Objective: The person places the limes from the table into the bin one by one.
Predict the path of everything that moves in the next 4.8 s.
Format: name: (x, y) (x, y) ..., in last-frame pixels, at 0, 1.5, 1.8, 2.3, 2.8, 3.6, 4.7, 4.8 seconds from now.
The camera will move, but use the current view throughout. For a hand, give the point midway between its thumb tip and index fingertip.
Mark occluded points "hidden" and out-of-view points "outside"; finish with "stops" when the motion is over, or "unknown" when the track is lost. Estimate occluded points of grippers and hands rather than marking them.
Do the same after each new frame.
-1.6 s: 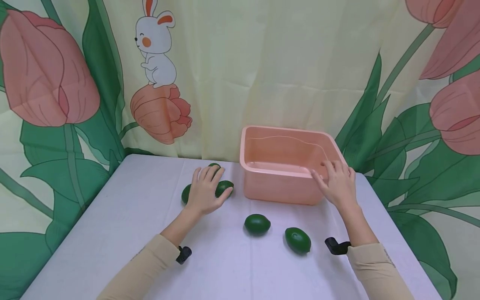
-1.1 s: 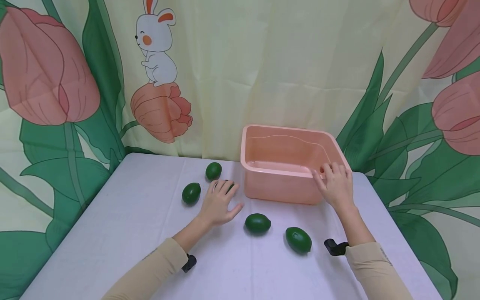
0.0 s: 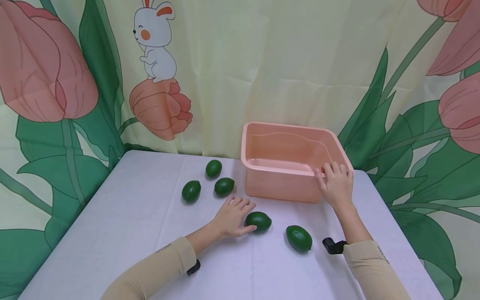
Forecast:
green lime: (258, 222) (259, 222) (259, 222) (258, 221) (259, 218) (254, 198) (262, 182) (263, 180)
left hand: (258, 217) (257, 223) (258, 224) (257, 223) (258, 220) (253, 200) (259, 185) (260, 181)

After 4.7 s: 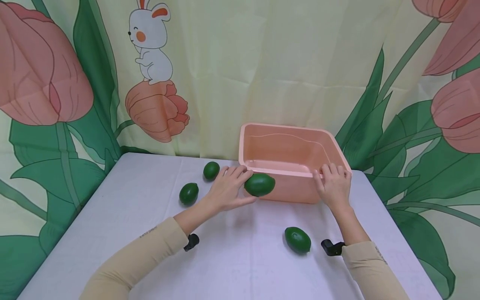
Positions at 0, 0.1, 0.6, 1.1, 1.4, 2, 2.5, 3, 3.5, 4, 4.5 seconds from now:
green lime: (259, 184) (260, 182) (260, 169) (261, 161) (262, 159) (265, 150) (265, 145) (263, 143) (262, 146) (262, 150) (271, 157)
left hand: (257, 187) (258, 183) (259, 172) (260, 164) (261, 162) (265, 153) (266, 148) (263, 145) (263, 147) stops

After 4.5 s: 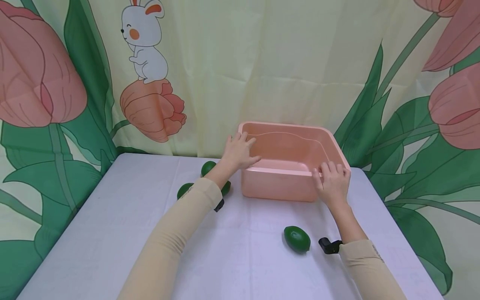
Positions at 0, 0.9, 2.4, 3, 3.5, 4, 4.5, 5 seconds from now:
green lime: (270, 156) (288, 169) hidden hidden hidden hidden hidden hidden
left hand: (261, 148) (262, 146) (266, 165) (276, 183) (284, 198) (288, 210) (290, 222) (291, 229)

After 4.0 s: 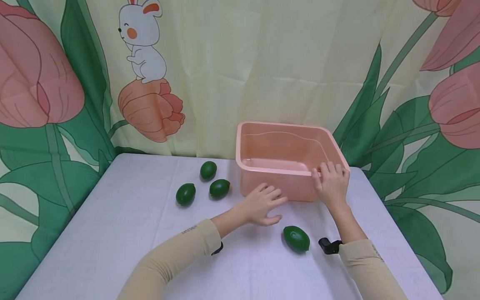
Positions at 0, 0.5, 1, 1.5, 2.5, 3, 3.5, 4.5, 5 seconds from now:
green lime: (296, 239) (296, 239) (296, 239) (296, 239) (296, 238) (297, 238) (297, 239) (292, 234) (289, 229)
left hand: (287, 210) (289, 222) (290, 229) (292, 233) (297, 237) (298, 239) (297, 240) (292, 237) (289, 231)

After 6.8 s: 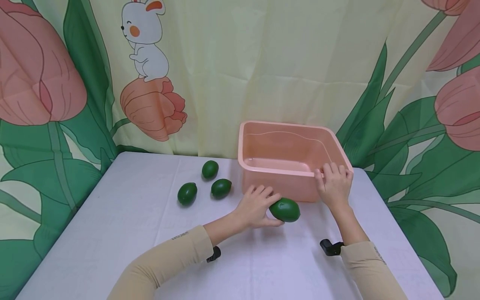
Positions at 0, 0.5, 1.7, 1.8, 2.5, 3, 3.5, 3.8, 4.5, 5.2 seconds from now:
green lime: (284, 209) (285, 205) (289, 194) (289, 193) (290, 183) (287, 172) (285, 163) (284, 161) (282, 155) (280, 153)
left hand: (284, 213) (286, 208) (289, 197) (289, 196) (289, 186) (287, 174) (284, 166) (284, 164) (284, 159) (281, 156)

